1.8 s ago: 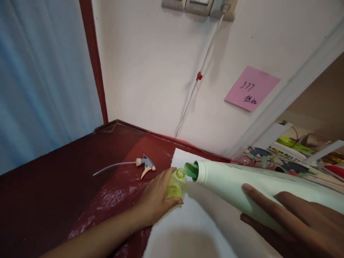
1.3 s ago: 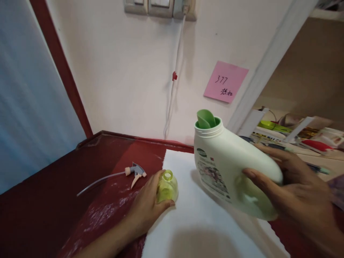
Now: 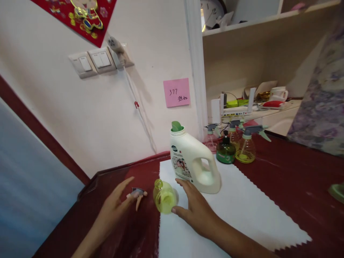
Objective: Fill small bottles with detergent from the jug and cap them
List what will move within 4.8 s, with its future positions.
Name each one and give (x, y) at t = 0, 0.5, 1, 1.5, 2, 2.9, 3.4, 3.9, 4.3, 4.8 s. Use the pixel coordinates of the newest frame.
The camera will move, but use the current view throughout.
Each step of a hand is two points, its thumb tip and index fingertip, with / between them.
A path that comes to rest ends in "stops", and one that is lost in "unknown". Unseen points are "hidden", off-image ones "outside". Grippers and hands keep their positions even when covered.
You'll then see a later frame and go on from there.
small yellow translucent bottle: (165, 197) (164, 196) (164, 197) (165, 196) (167, 196) (165, 195) (166, 194) (165, 197) (159, 204) (157, 204)
grey and peach spray head with tube: (138, 194) (126, 179) (109, 155) (133, 150) (152, 178) (148, 177) (150, 177) (154, 179) (160, 176) (162, 176)
right hand: (176, 207)/(176, 180) (167, 215)/(169, 182) (168, 210)/(168, 184) (168, 211)/(168, 184) (168, 212)/(167, 184) (166, 211)/(166, 182) (166, 210)/(165, 182) (173, 188)/(169, 173) (150, 182)/(152, 174) (160, 181)/(156, 175)

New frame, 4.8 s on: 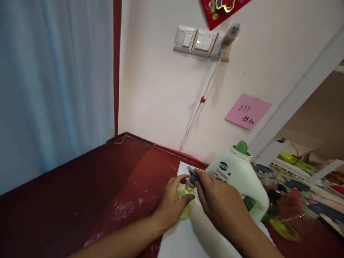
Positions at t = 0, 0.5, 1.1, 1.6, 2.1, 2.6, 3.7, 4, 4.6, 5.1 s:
left hand: (193, 194)/(189, 177) (193, 195)/(190, 179) (198, 189)/(193, 182) (197, 186)/(192, 183) (202, 191)/(192, 180) (195, 186)/(196, 180) (193, 186)/(188, 179) (192, 186)/(190, 183) (194, 190)/(192, 185) (200, 187)/(193, 179)
right hand: (198, 183)/(192, 173) (198, 186)/(192, 175) (199, 189)/(192, 177) (198, 187)/(191, 176) (198, 188)/(190, 175) (197, 190)/(187, 171) (196, 189)/(187, 173) (196, 181)/(191, 172) (193, 180)/(191, 181) (193, 179)/(195, 184)

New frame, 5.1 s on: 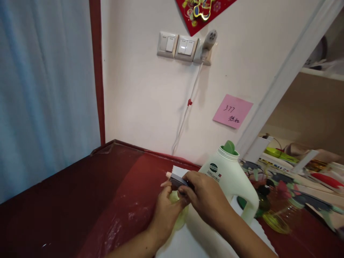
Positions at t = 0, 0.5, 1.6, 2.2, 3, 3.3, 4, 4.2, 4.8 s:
small yellow translucent bottle: (180, 214) (180, 210) (181, 210) (181, 205) (181, 207) (181, 207) (181, 209) (181, 208) (183, 211)
grey and peach spray head with tube: (178, 182) (180, 180) (183, 179) (184, 178) (183, 179) stops
left hand: (192, 195)/(184, 185) (190, 201)/(184, 184) (190, 200)/(183, 187) (192, 200)/(185, 185) (191, 200)/(184, 186) (192, 200)/(185, 187) (195, 200)/(186, 185) (196, 197)/(184, 184) (190, 195)/(190, 191)

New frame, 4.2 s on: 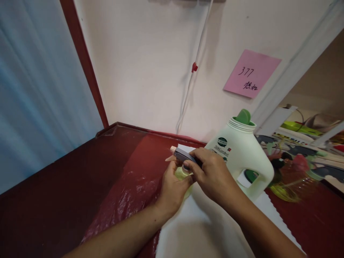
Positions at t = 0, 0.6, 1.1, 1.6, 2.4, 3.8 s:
left hand: (200, 172)/(188, 159) (193, 170)/(193, 166) (195, 168)/(191, 162) (196, 166)/(187, 157) (195, 166)/(189, 158) (193, 167)/(191, 160)

